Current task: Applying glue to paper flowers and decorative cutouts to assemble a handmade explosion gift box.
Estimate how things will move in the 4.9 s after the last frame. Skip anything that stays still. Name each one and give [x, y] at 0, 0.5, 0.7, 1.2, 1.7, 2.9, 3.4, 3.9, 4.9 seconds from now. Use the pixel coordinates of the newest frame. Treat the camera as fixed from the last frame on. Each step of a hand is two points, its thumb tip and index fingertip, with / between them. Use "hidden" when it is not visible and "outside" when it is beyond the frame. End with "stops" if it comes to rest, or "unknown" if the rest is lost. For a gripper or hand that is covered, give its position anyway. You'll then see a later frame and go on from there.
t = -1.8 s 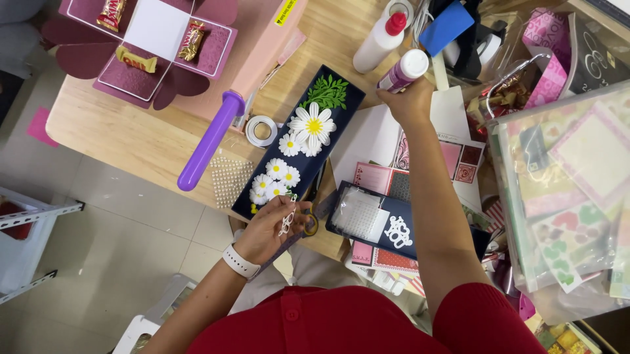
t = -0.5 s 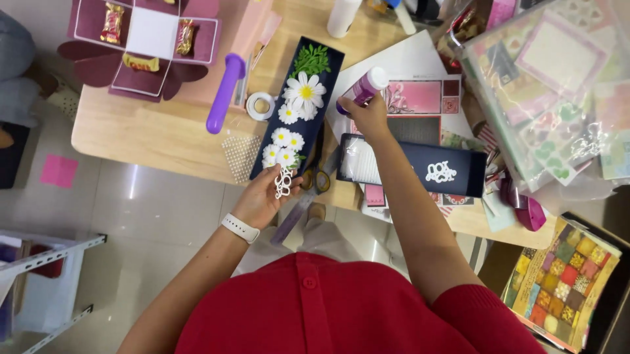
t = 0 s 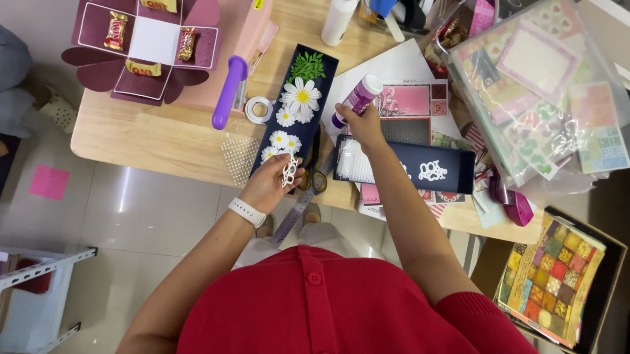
purple glue bottle: [357, 100] [353, 108] [355, 110] [413, 130] [415, 187] [400, 189] stops
red 'I love you' cutout with white back: [289, 171] [322, 139] [319, 138] [324, 151] [332, 162] [320, 166] [321, 169] stops
left hand: [290, 155]/[289, 159] [322, 122]/[318, 125] [321, 121]/[316, 124] [314, 144]/[322, 127] [323, 165]/[326, 138] [312, 170]/[314, 142] [315, 172]/[316, 144] [316, 172]/[318, 144] [319, 177]/[321, 146]
right hand: [337, 106]/[349, 101] [333, 117]/[347, 108] [336, 114]/[349, 110] [409, 138]/[412, 118] [409, 202]/[432, 171] [396, 201]/[428, 171] stops

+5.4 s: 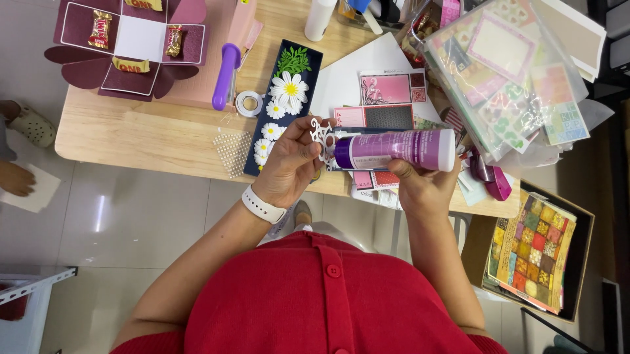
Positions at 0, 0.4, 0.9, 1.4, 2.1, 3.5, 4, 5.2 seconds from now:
purple glue bottle: [395, 150] [397, 148] [400, 145] [401, 136] [394, 139] [399, 129] [399, 129] [395, 137]
right hand: [391, 160]/[420, 132] [394, 157]/[420, 132] [397, 155]/[422, 129] [401, 147]/[427, 120] [392, 152]/[425, 124] [399, 139]/[425, 113] [398, 139]/[426, 112] [395, 149]/[424, 120]

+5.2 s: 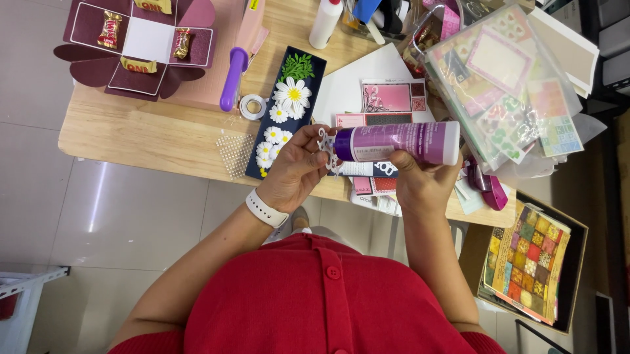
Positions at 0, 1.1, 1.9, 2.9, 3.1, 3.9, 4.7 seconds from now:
purple glue bottle: [397, 143] [393, 143] [395, 134] [391, 133] [405, 137] [388, 147] [389, 158]
right hand: [396, 154]/[425, 126] [393, 157]/[420, 129] [396, 146]/[427, 119] [392, 148]/[425, 116] [405, 146]/[440, 114] [388, 161]/[421, 130] [390, 166]/[428, 141]

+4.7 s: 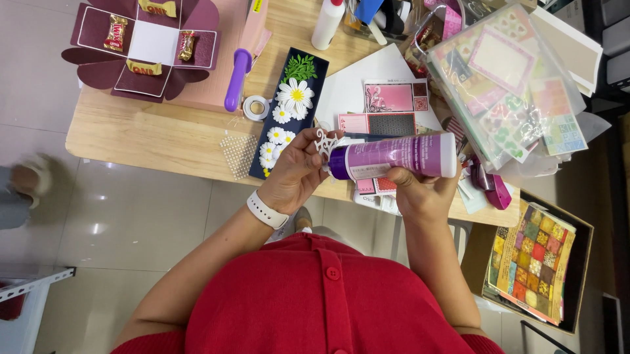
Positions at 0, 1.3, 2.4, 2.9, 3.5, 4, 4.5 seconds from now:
purple glue bottle: [392, 157] [396, 149] [414, 150] [398, 164] stops
right hand: [392, 166]/[430, 141] [394, 161]/[427, 135] [416, 162]/[449, 135] [399, 176]/[436, 147] [396, 176]/[432, 148] [397, 176]/[435, 147] [394, 179]/[430, 150]

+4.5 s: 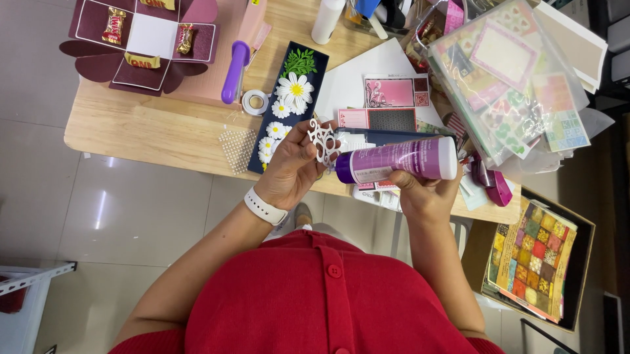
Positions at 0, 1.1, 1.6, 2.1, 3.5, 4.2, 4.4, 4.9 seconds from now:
purple glue bottle: [396, 161] [407, 89] [342, 105] [333, 112] hidden [346, 42] stops
red 'I love you' cutout with white back: [323, 143] [292, 151] [255, 176] [259, 174] [298, 147] [298, 154] [297, 158] [385, 152]
left hand: [313, 146]/[316, 123] [277, 141]/[286, 133] [240, 168]/[249, 169] [244, 164]/[253, 164] [290, 138]/[286, 138] [291, 137]/[278, 152] [290, 141]/[277, 156] [354, 156]/[336, 148]
right hand: [393, 173]/[430, 144] [426, 77]/[412, 87] [338, 97]/[352, 94] [326, 108]/[345, 100] unknown

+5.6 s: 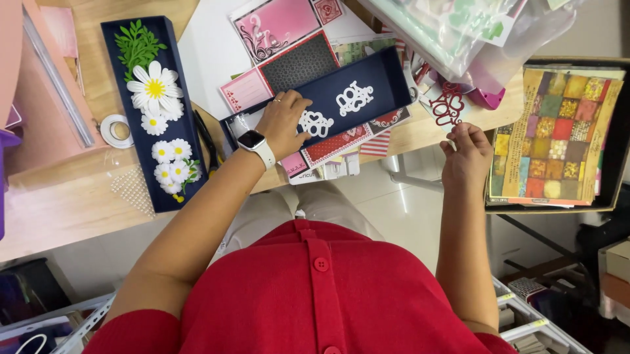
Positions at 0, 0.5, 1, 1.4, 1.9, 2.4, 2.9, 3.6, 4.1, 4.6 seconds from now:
red 'I love you' cutout with white back: [446, 105] [453, 105] [468, 129] [468, 131] [466, 136] [438, 125] [286, 181] [246, 196] stops
white 'I love you' cutout: [354, 97] [354, 97] [354, 97] [354, 97] [340, 101] [324, 105] [271, 179] [246, 195] stops
left hand: [304, 136]/[309, 107] [336, 118]/[342, 97] [340, 104]/[379, 94] [343, 107]/[381, 91] [336, 113]/[378, 88] [326, 113]/[324, 94] [273, 197]/[260, 150] [242, 216]/[220, 175] [242, 217]/[218, 175] [216, 204]/[210, 176]
right hand: [461, 126]/[457, 127] [469, 126]/[465, 128] [478, 149]/[477, 152] [481, 151]/[479, 154] [481, 155]/[477, 157] [453, 145]/[449, 148] [312, 174]/[312, 178] [276, 185]/[276, 188] stops

